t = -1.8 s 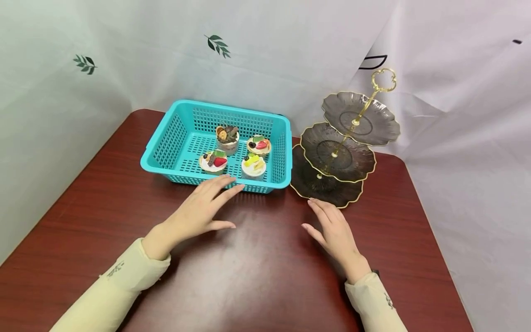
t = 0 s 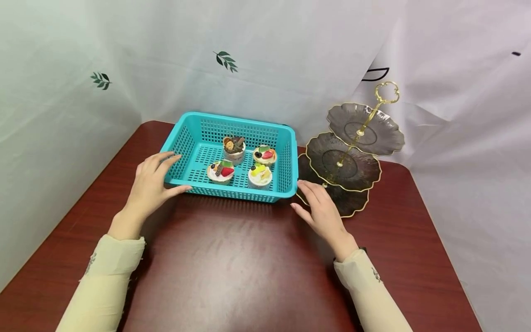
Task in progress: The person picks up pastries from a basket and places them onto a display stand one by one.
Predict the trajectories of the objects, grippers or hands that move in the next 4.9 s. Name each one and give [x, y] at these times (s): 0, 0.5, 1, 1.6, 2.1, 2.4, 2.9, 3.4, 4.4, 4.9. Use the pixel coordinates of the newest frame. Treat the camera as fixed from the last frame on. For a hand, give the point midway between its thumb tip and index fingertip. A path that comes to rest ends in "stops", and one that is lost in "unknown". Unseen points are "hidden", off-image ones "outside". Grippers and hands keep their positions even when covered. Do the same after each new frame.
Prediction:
left hand: [178, 174] [169, 174] stops
right hand: [292, 194] [285, 186] [274, 171] [263, 164] [259, 170] [256, 173] [257, 180] [257, 182] [257, 180] [259, 173]

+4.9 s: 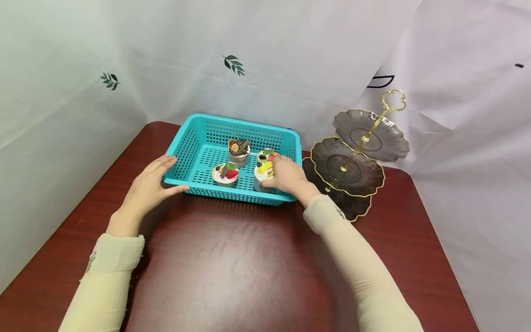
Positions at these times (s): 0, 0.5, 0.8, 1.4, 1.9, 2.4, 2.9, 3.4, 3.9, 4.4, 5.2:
mango-topped pink cupcake: [265, 173] [270, 168] [276, 164] [287, 167] [315, 155] [360, 135] [396, 130] [410, 132] [403, 128] [395, 123] [388, 120]
right hand: [263, 176] [270, 167] [275, 163] [286, 166] [316, 156] [364, 136] [401, 128] [416, 129] [410, 123] [399, 121] [392, 115]

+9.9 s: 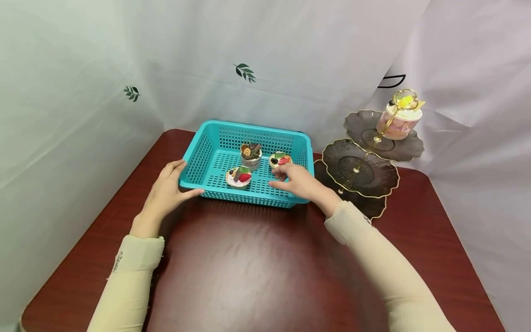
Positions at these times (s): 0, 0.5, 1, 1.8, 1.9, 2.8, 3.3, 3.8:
right hand: [266, 179] [257, 175] [245, 174] [238, 174] [237, 174] [234, 181] stops

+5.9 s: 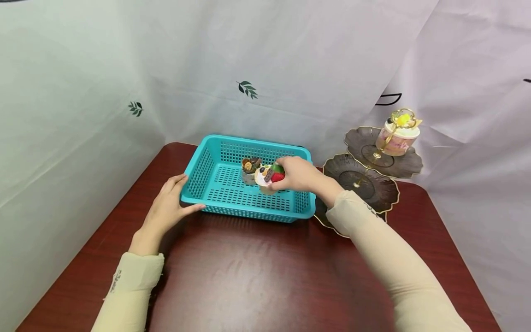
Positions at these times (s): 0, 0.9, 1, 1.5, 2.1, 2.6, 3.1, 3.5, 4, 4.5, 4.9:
cupcake with strawberry and chocolate stick: [270, 179] [289, 171] [293, 169] [315, 160] [356, 147] [381, 148] [390, 152] stops
right hand: [269, 182] [289, 173] [293, 172] [319, 164] [358, 152] [390, 152] [398, 156] [399, 156] [398, 157] [394, 156] [399, 160]

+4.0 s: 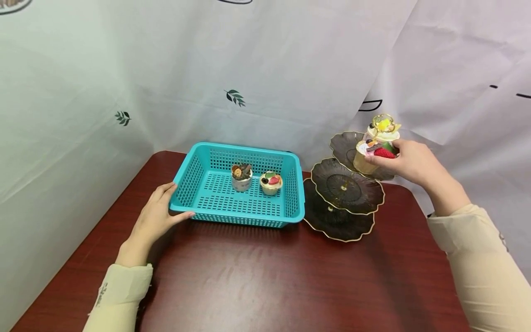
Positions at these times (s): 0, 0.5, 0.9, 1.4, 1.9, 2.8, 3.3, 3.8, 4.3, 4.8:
right hand: [380, 159] [377, 159] [381, 163] [382, 162] [385, 153] [389, 143] [372, 140] [350, 155] [324, 175] [308, 180]

